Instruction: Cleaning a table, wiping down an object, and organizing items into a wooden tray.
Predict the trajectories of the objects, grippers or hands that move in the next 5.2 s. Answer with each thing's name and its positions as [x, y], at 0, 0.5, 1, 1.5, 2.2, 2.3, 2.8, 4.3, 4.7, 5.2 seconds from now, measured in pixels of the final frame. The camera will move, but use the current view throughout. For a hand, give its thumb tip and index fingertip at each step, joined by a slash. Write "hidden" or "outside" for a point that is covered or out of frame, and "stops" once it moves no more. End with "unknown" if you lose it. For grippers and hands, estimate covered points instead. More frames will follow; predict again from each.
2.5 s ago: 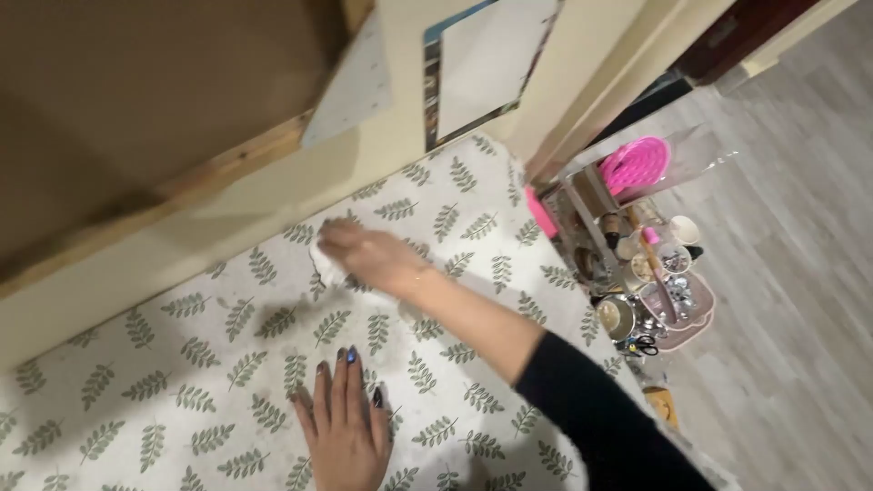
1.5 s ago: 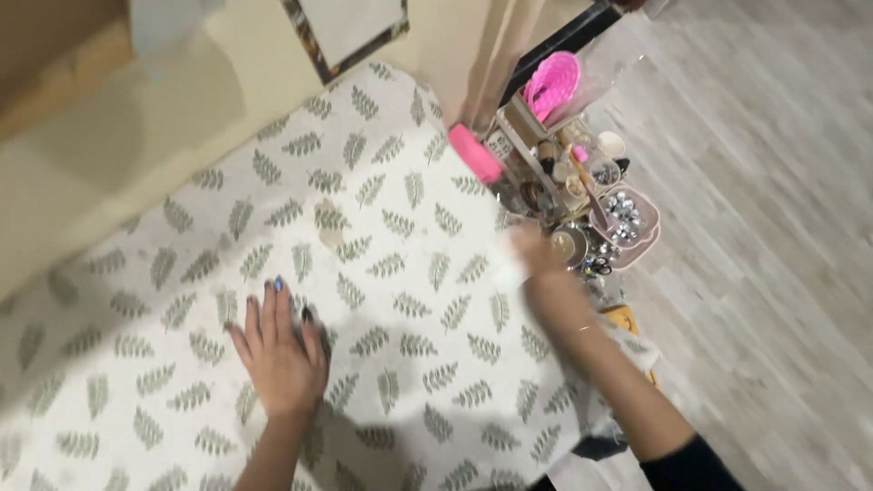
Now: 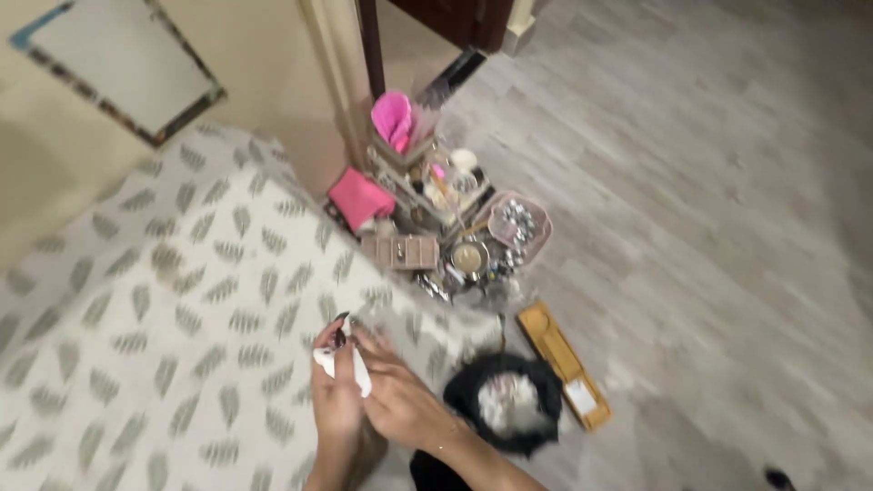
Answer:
crumpled white wipe: [344, 366] [317, 347] [296, 333] [123, 340] [150, 356] [147, 356] [139, 360] [151, 355] [143, 356] [42, 363]
rectangular metal palette with finger ring: hidden hidden [428, 229] [283, 219] [100, 322] [96, 322] [99, 323] [113, 319] [77, 289] [67, 285]
left hand: [342, 352]/[324, 325] [349, 332]/[325, 343] [353, 321]/[352, 298] [189, 291]/[144, 276] [199, 350]/[152, 328] [194, 352]/[151, 328] [186, 340]/[142, 323] [195, 335]/[159, 331] [185, 333]/[135, 321] [47, 353]/outside
right hand: [369, 380]/[344, 351] [420, 239]/[427, 230] [437, 235]/[439, 241] [291, 230]/[289, 219] [130, 327]/[83, 319] [128, 328]/[77, 319] [130, 322]/[76, 313] [142, 316]/[89, 315] [102, 276]/[62, 275] [63, 291]/[66, 267]

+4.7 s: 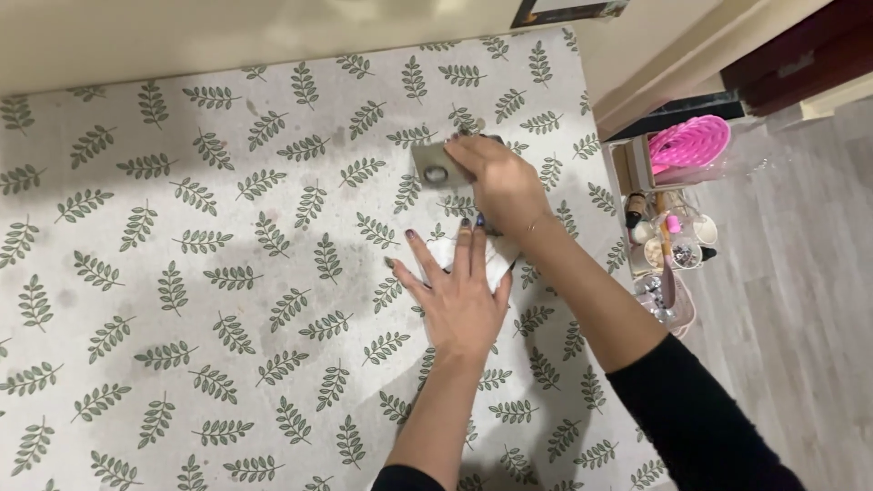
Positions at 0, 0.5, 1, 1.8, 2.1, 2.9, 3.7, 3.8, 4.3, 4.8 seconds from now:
crumpled white wipe: [457, 262] [395, 210] [394, 208] [395, 209] [392, 207] [386, 209] stops
rectangular metal palette with finger ring: [457, 162] [449, 150] [487, 127] [483, 130] [468, 148] [452, 157] [416, 162] [446, 159] [449, 142] [495, 186]
left hand: [507, 273]/[474, 227] [402, 203]/[384, 157] [400, 194]/[395, 153] [394, 193]/[392, 152] [395, 194]/[392, 151] [390, 192]/[389, 153] [390, 193]/[386, 154] [391, 195]/[386, 155] [391, 196]/[388, 158] [391, 197]/[374, 143]
right hand: [484, 167]/[460, 141] [448, 155]/[456, 131] [475, 139]/[480, 121] [478, 140]/[488, 126] [465, 153]/[468, 135] [459, 161]/[462, 137] [429, 163]/[437, 143] [444, 165]/[450, 146] [451, 147]/[459, 130] [505, 186]/[502, 182]

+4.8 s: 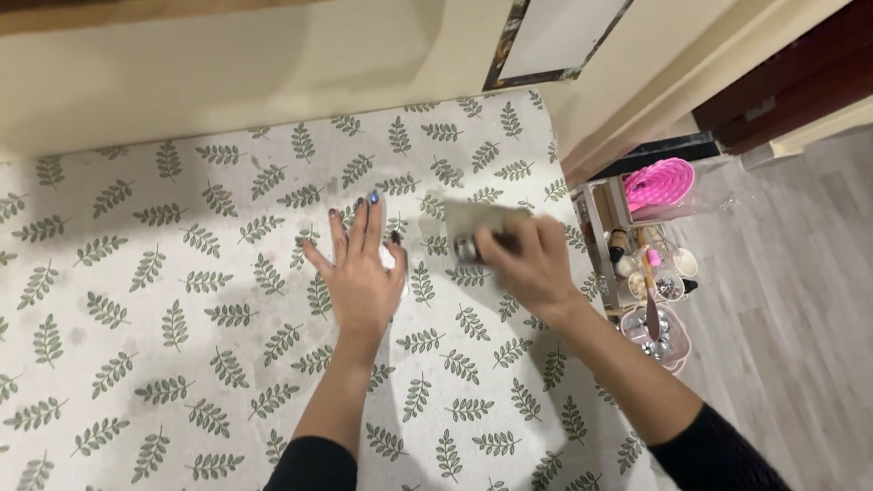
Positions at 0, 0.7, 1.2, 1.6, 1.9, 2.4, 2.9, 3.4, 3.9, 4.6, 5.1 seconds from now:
crumpled white wipe: [386, 259] [340, 297] [343, 329] [333, 320] [332, 322] [376, 297] [387, 290] [385, 281] [389, 280] [360, 376] [376, 395]
rectangular metal palette with finger ring: [486, 232] [469, 261] [346, 253] [427, 205] [457, 176] [467, 196] [482, 200] [461, 204] [502, 230] [407, 274] [495, 188]
left hand: [392, 245]/[375, 199] [338, 291]/[314, 259] [393, 323]/[290, 276] [390, 317]/[280, 269] [389, 321]/[276, 271] [405, 293]/[358, 240] [441, 296]/[373, 219] [440, 305]/[373, 216] [441, 301]/[381, 214] [422, 373]/[384, 333] [412, 387]/[360, 356]
right hand: [495, 231]/[491, 229] [471, 279]/[457, 268] [367, 270]/[358, 239] [428, 214]/[427, 190] [460, 188]/[459, 164] [461, 199]/[466, 182] [480, 207]/[485, 188] [463, 218]/[468, 205] [507, 246]/[509, 235] [413, 285]/[414, 270] [490, 201]/[495, 183]

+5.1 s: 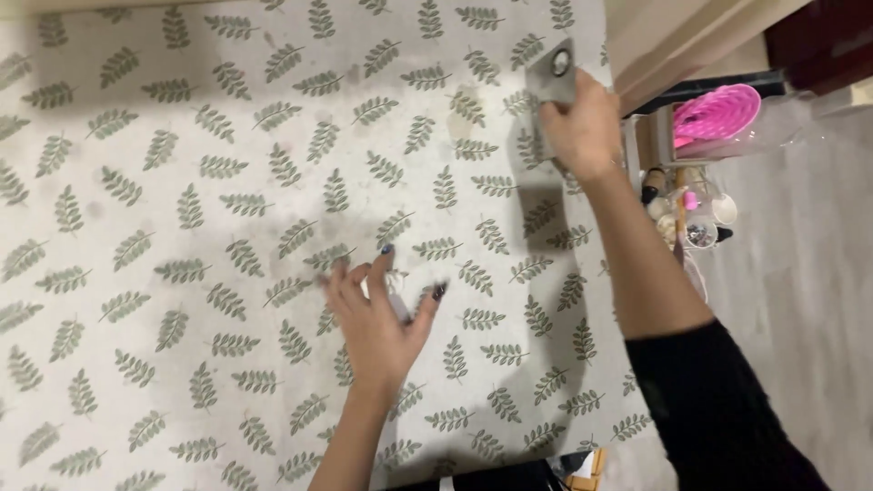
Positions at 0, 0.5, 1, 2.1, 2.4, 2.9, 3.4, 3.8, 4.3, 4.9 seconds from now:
crumpled white wipe: [393, 296] [249, 368] [254, 366] [339, 306] [334, 309] [331, 307] [419, 335] [414, 328] outside hidden
rectangular metal palette with finger ring: [551, 93] [333, 299] [459, 282] [475, 254] [508, 250] [574, 260] [571, 284] [707, 283] [380, 355] outside
left hand: [430, 294]/[380, 255] [284, 359]/[249, 330] [295, 354]/[249, 325] [365, 309]/[354, 272] [363, 306]/[355, 269] [359, 307]/[354, 270] [456, 324]/[444, 286] [448, 328]/[431, 289] outside/[103, 441] outside
right hand: [543, 108]/[552, 87] [334, 328]/[343, 304] [458, 307]/[466, 294] [470, 278]/[482, 258] [495, 269]/[498, 260] [567, 264]/[577, 251] [572, 295]/[579, 279] [696, 300]/[710, 294] [378, 358]/[389, 336] outside

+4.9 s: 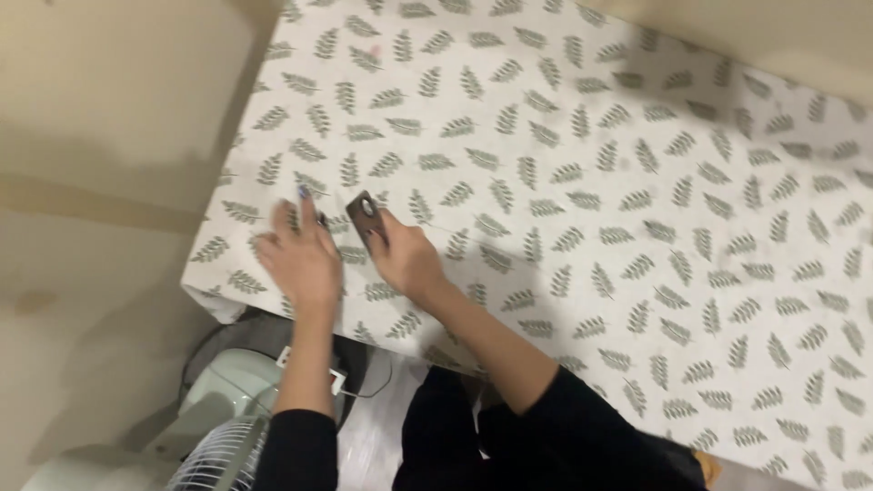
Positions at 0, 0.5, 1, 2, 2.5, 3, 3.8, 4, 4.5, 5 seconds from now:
rectangular metal palette with finger ring: [368, 225] [501, 218] [509, 197] [690, 223] [690, 227] [688, 225] [674, 228] [771, 255] [731, 249] [731, 245]
left hand: [317, 227]/[303, 197] [313, 229]/[298, 200] [448, 213]/[437, 180] [507, 210]/[497, 185] [594, 217]/[588, 183] [593, 220]/[589, 187] [592, 221]/[593, 187] [617, 223]/[616, 203] [676, 255]/[690, 224] [680, 252]/[693, 224]
right hand: [375, 235]/[377, 221] [498, 219]/[507, 219] [512, 198]/[519, 194] [685, 224]/[689, 221] [685, 230]/[694, 228] [681, 232]/[687, 229] [673, 237]/[678, 236] [759, 251]/[756, 254] [724, 261]/[733, 256] [728, 259]/[737, 250]

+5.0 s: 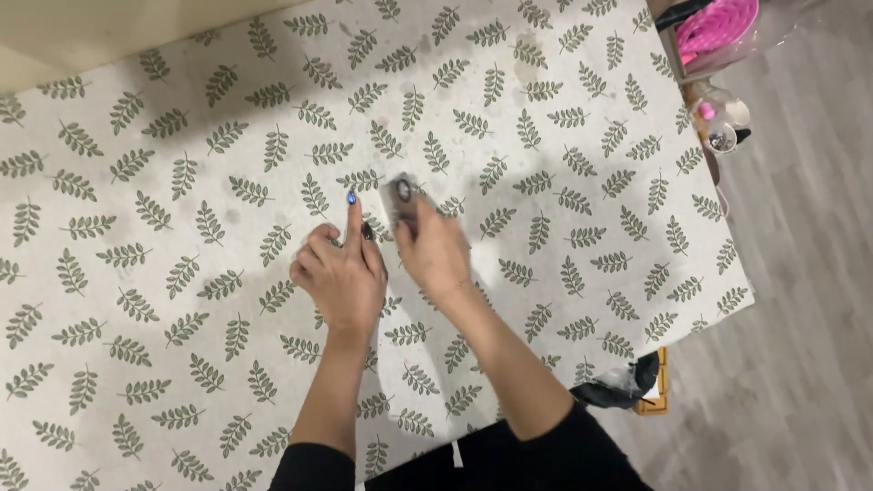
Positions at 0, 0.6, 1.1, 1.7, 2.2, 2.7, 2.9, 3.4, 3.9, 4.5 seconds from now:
crumpled white wipe: hidden hidden hidden [368, 378] [444, 340] hidden hidden hidden hidden hidden
rectangular metal palette with finger ring: [401, 206] [466, 190] [438, 257] [451, 281] [452, 240] [395, 150] [397, 150] [398, 171] [393, 161] [410, 220]
left hand: [365, 245]/[357, 207] [364, 244]/[355, 208] [352, 293]/[332, 257] [334, 312]/[376, 290] [445, 295]/[459, 293] [357, 121]/[348, 66] [375, 121]/[356, 68] [384, 125]/[357, 64] stops
right hand: [405, 225]/[412, 205] [461, 203]/[467, 205] [456, 276]/[430, 267] [451, 292]/[450, 287] [479, 248]/[491, 224] [400, 155]/[400, 136] [393, 156]/[396, 121] [397, 178]/[390, 148] [396, 177]/[391, 146] [414, 234]/[406, 208]

